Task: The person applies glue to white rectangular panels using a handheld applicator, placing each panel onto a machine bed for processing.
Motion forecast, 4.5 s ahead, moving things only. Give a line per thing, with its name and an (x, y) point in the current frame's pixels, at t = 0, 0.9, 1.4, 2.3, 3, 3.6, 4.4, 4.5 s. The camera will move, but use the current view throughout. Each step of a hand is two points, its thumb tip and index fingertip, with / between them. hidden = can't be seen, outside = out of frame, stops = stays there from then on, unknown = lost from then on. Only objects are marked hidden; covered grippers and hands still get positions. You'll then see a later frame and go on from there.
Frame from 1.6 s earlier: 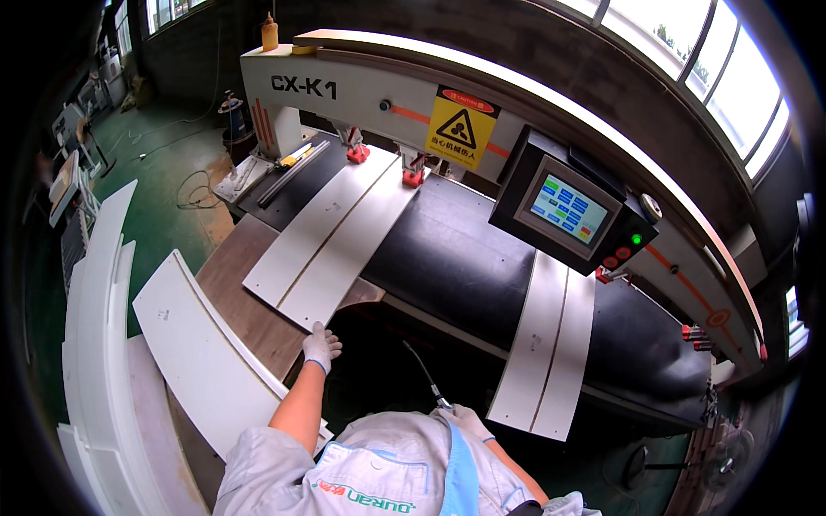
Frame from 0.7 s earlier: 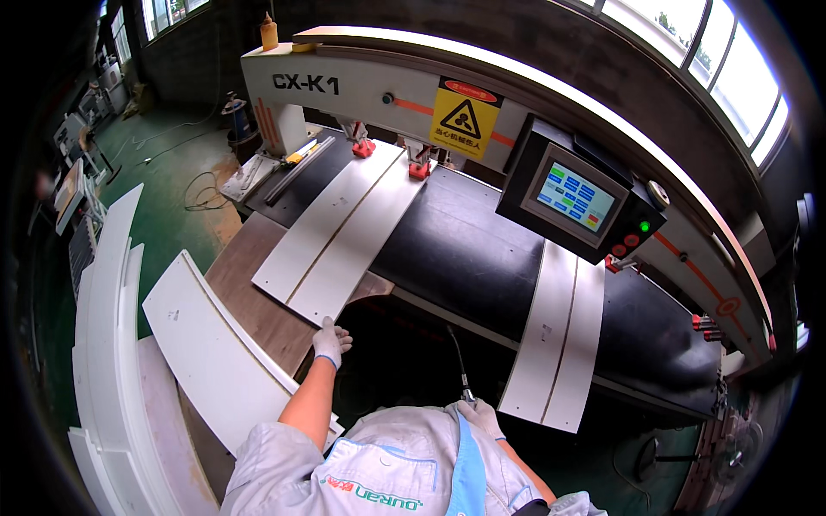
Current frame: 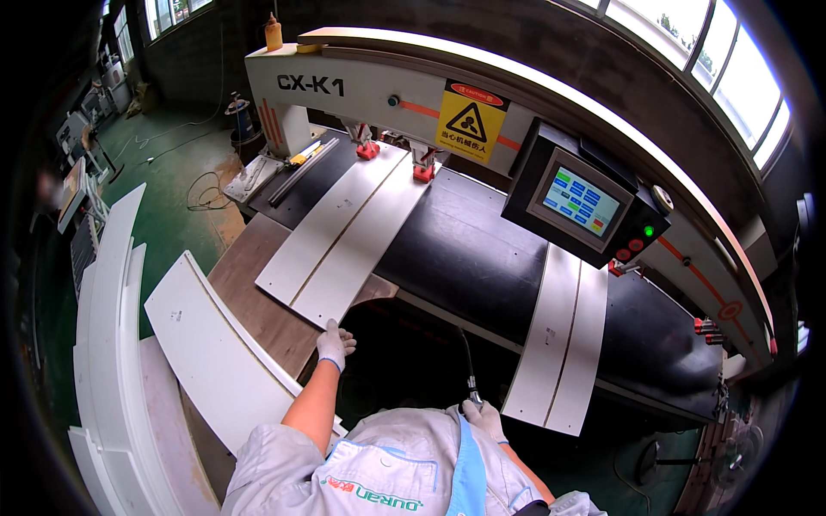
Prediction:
metal air gun with long nozzle and hose: (474, 391) (628, 316) (670, 293) (483, 335) (295, 383) (329, 399) (244, 479) (233, 485)
white panel with center groove: (339, 231) (343, 222) (342, 225) (405, 322) (256, 410) (232, 372) (219, 363) (219, 363)
left hand: (333, 319)/(349, 332) (322, 316)/(337, 326) (323, 319)/(342, 325) (385, 419)/(390, 405) (323, 506)/(319, 494) (295, 456)/(309, 451) outside outside
right hand: (469, 404)/(471, 412) (617, 324)/(607, 334) (667, 293)/(655, 307) (486, 335)/(482, 351) (301, 397)/(315, 405) (334, 407)/(341, 414) (254, 489)/(263, 490) (244, 494)/(251, 496)

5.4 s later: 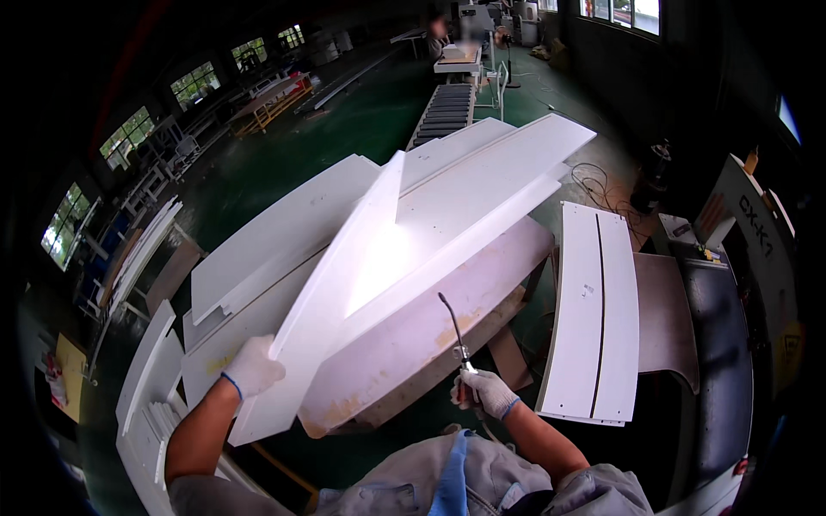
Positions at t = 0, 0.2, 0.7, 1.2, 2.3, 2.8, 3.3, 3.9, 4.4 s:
metal air gun with long nozzle and hose: (463, 357) (422, 354) (558, 331) (695, 442) (701, 430) (728, 385) (702, 455) (740, 378) (768, 329)
white panel with corner holes: (329, 290) (334, 306) (524, 277) (672, 397) (700, 328) (701, 326) (694, 326) (699, 328) (701, 326)
left hand: (287, 367)/(292, 348) (282, 343)/(297, 336) (438, 270)/(465, 261) (638, 363)/(640, 374) (656, 355)/(645, 332) (658, 346)/(647, 323) (657, 298)/(646, 279) (657, 315)/(646, 293) (657, 339)/(645, 319)
right hand: (468, 373)/(461, 381) (427, 359)/(418, 369) (547, 345)/(537, 359) (689, 444)/(678, 458) (697, 431)/(688, 439) (722, 391)/(715, 400) (695, 460)/(687, 469) (738, 381)/(731, 389) (762, 329)/(756, 337)

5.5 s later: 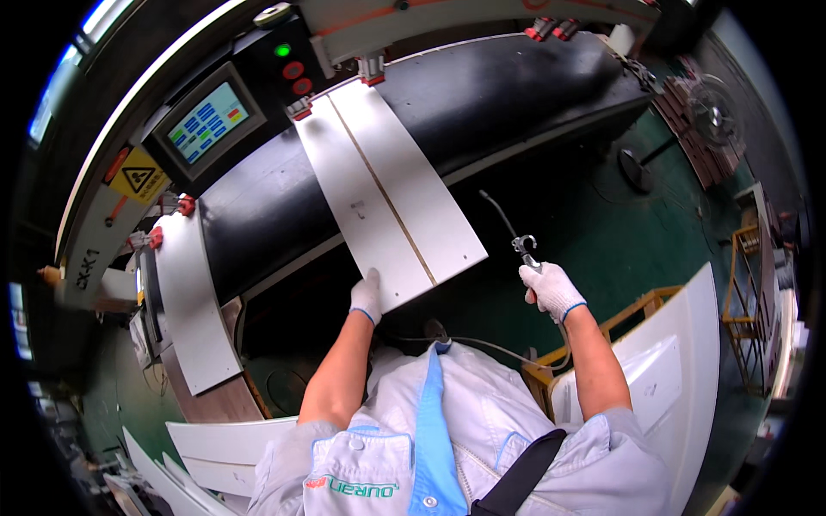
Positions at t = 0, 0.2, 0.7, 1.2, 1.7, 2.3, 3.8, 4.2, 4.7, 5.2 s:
metal air gun with long nozzle and hose: (524, 250) (473, 229) (340, 344) (246, 444) (255, 415) (273, 480) outside outside outside outside
white panel with center groove: (383, 193) (367, 234) (264, 453) outside (250, 502) outside stops
left hand: (376, 268)/(385, 277) (372, 324)/(382, 328) (361, 456)/(372, 458) (334, 499)/(347, 493) (323, 475)/(339, 472) outside outside outside outside outside
right hand: (524, 273)/(531, 290) (475, 243)/(481, 266) (347, 352)/(361, 360) (257, 447)/(266, 441) (270, 420)/(275, 417) (276, 487)/(287, 482) outside outside outside outside

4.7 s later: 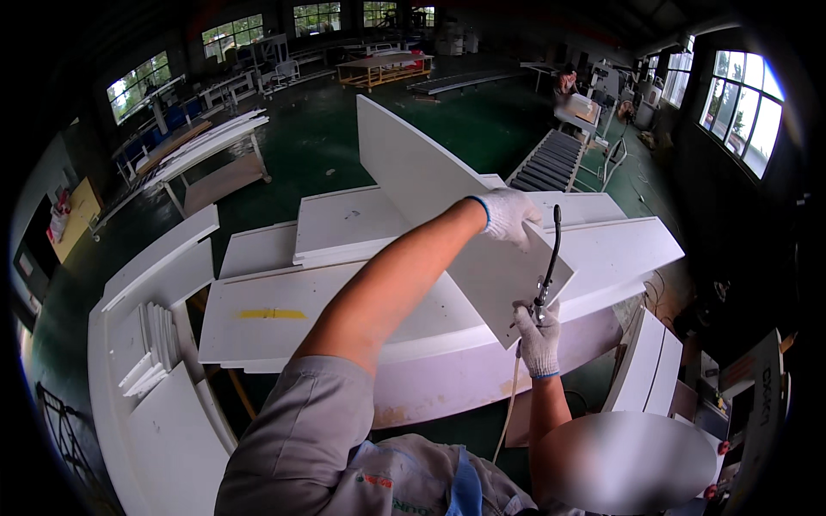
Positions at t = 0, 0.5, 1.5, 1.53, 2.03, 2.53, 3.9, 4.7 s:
metal air gun with long nozzle and hose: (541, 301) (563, 430) hidden hidden outside outside outside outside
white panel with corner holes: (458, 213) (471, 290) hidden hidden hidden hidden hidden hidden
left hand: (525, 248)/(533, 231) (430, 294)/(443, 302) outside outside outside outside outside (652, 453)/(646, 449)
right hand: (523, 311)/(521, 308) (534, 426)/(529, 429) unknown

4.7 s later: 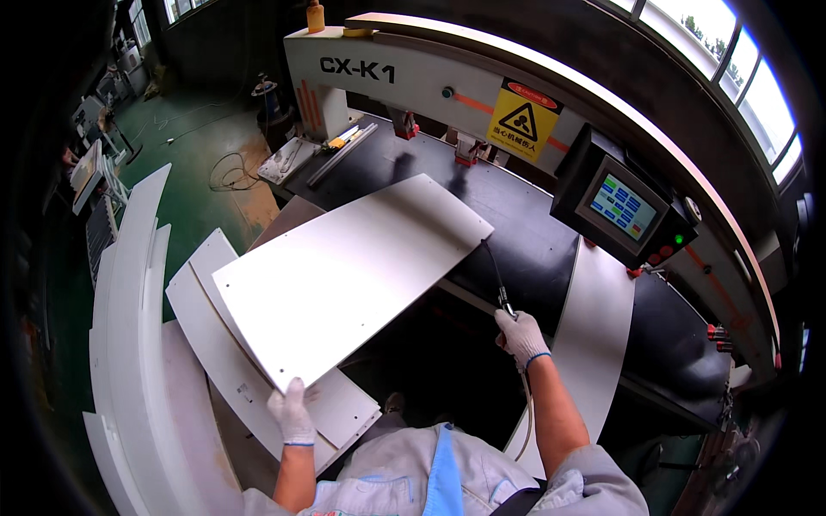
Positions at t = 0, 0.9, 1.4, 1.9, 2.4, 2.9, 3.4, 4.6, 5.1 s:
metal air gun with long nozzle and hose: (505, 303) (558, 368) (449, 364) (458, 362) (464, 362) (559, 436) (538, 454) (514, 465) (512, 460)
white panel with corner holes: (348, 275) (465, 291) (425, 257) (388, 231) (387, 212) (395, 211) (393, 212) (402, 208) (402, 208)
white panel with corner holes: (587, 348) (587, 348) (587, 348) (587, 348) (587, 348) (584, 362) (592, 367) stops
left hand: (296, 380)/(298, 371) (421, 314)/(426, 310) (349, 309)/(357, 314) (391, 353)/(397, 310) (396, 330)/(401, 287) (391, 329)/(400, 287) (395, 321)/(395, 278) (459, 113)/(440, 99) (450, 119)/(439, 109)
right hand: (502, 312)/(506, 330) (537, 372)/(534, 379) (441, 382)/(433, 386) (451, 377)/(447, 384) (461, 373)/(460, 383) (553, 435)/(542, 443) (536, 458)/(523, 465) (505, 475)/(494, 482) (504, 470)/(498, 477)

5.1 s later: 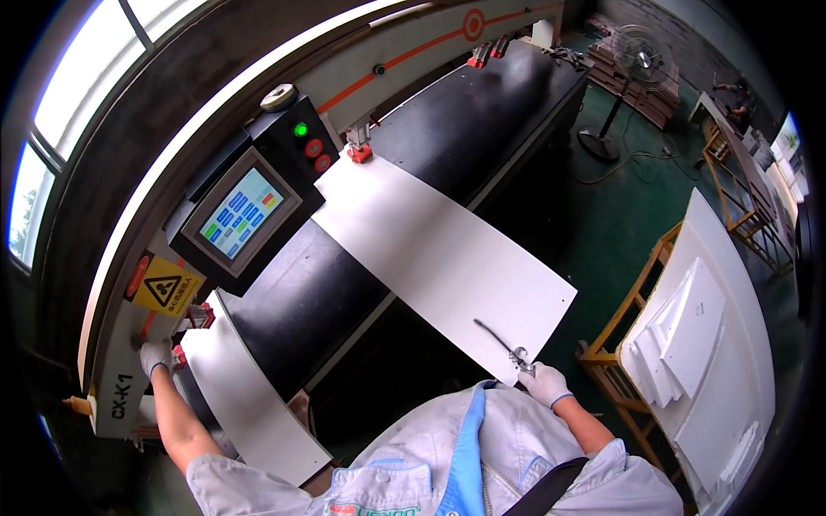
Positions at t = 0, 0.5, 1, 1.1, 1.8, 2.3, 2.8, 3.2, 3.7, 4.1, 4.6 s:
metal air gun with long nozzle and hose: (520, 361) (533, 370) (552, 359) (553, 347) (587, 276) (543, 285) (505, 318) (440, 270) (587, 221) (590, 218) (592, 257)
white panel with corner holes: (441, 255) (440, 261) (438, 262) (438, 262) (438, 262) (453, 267) (479, 235) (417, 190) (437, 162) (437, 166) (457, 229)
left hand: (168, 340)/(160, 344) (170, 338)/(162, 343) (165, 327)/(152, 327) (162, 329)/(149, 328) (252, 336)/(252, 333) (455, 335)/(448, 343) (406, 334)/(386, 333) (401, 347)/(393, 350) (503, 195)/(493, 173) (507, 172)/(501, 159) (535, 325)/(541, 308)
right hand: (527, 374)/(535, 377) (538, 382)/(549, 386) (547, 370)/(553, 380) (554, 359)/(556, 372) (589, 291)/(594, 305) (545, 300)/(555, 317) (502, 332)/(506, 345) (445, 281)/(452, 294) (580, 230)/(583, 241) (588, 225)/(589, 239) (592, 264)/(593, 275)

